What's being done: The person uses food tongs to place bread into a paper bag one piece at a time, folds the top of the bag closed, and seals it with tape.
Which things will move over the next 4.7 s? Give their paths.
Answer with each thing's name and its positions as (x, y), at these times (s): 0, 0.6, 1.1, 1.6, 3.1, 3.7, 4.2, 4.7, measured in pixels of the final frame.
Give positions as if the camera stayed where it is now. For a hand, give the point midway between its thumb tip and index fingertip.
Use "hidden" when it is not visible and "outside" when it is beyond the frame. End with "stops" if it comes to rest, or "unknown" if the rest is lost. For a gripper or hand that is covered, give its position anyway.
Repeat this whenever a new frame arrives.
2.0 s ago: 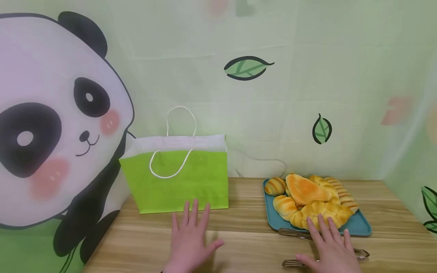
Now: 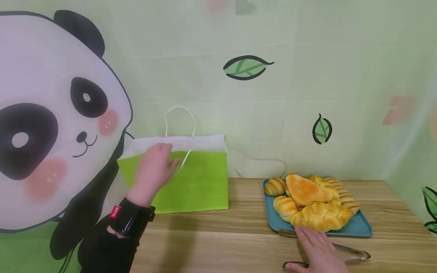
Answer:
green paper bag: (179, 176) (179, 176) (179, 177) (180, 176) (195, 192) stops
left hand: (177, 155) (176, 156) (175, 160) (174, 159) (187, 177) (189, 180) stops
right hand: (282, 236) (285, 242) (296, 245) (302, 245) (316, 244) (316, 245) (315, 247) (312, 247)

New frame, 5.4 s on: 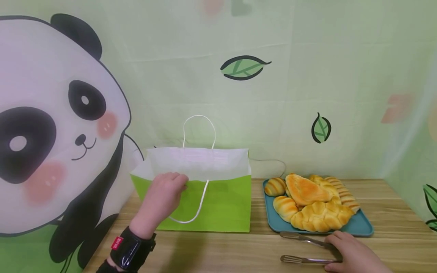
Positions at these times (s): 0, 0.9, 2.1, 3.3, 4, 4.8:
metal food tongs: (321, 251) (321, 242) (338, 204) (336, 200) (333, 198) (331, 196)
right hand: (312, 247) (318, 241) (337, 210) (336, 203) (332, 202) (328, 201)

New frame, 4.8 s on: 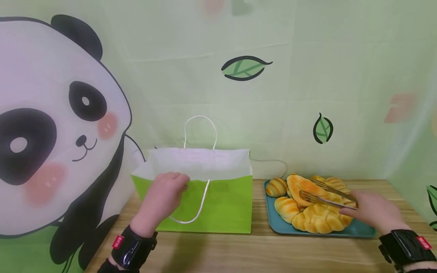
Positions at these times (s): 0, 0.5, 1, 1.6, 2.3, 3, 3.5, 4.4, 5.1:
metal food tongs: (333, 197) (334, 199) (335, 198) (336, 198) (333, 192) (321, 175) (316, 169) (291, 152) (271, 152)
triangular orange toast bread: (306, 190) (305, 190) (306, 190) (306, 188) (301, 183) (286, 164) (280, 158) (255, 144) (234, 148)
right hand: (330, 202) (332, 205) (332, 203) (334, 203) (330, 196) (322, 181) (317, 176) (296, 159) (277, 158)

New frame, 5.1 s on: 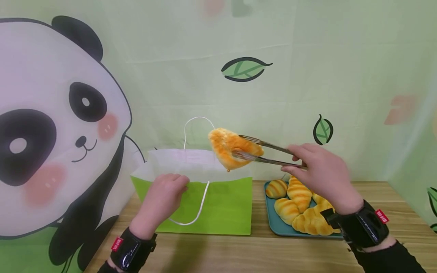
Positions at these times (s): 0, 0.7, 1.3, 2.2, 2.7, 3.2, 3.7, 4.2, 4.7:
metal food tongs: (270, 153) (258, 160) (253, 163) (252, 164) (250, 162) (255, 161) (267, 162) (283, 165) (293, 169)
triangular orange toast bread: (234, 149) (221, 156) (219, 162) (220, 164) hidden hidden hidden hidden hidden
right hand: (277, 159) (264, 164) (260, 166) (259, 168) (257, 166) (261, 167) (271, 169) (284, 172) (294, 175)

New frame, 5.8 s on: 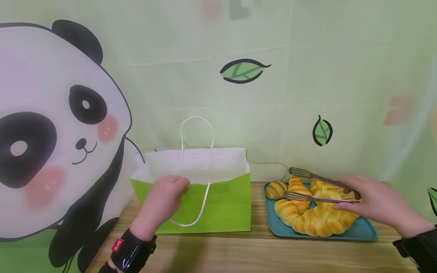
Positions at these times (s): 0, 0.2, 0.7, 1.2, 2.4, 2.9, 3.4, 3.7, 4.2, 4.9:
metal food tongs: (323, 190) (326, 194) (333, 202) (340, 209) (348, 213) stops
right hand: (323, 190) (325, 194) (331, 200) (337, 207) (346, 211) (345, 210) stops

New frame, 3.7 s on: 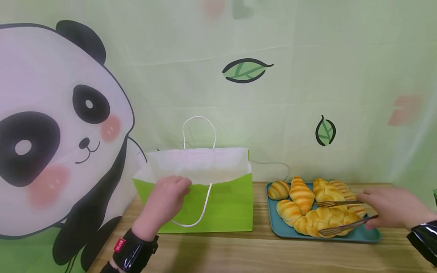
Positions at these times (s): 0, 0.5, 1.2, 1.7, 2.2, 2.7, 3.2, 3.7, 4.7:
metal food tongs: (350, 215) (350, 215) (350, 215) (352, 215) (354, 214) (355, 213) (355, 212) (353, 208) (346, 196)
braided golden bread loaf: (326, 222) (326, 222) (326, 224) (327, 224) (327, 223) (326, 221) (326, 219) (323, 214) (313, 200)
right hand: (346, 211) (346, 213) (346, 214) (348, 213) (350, 214) (349, 213) (350, 212) (347, 209) (343, 198)

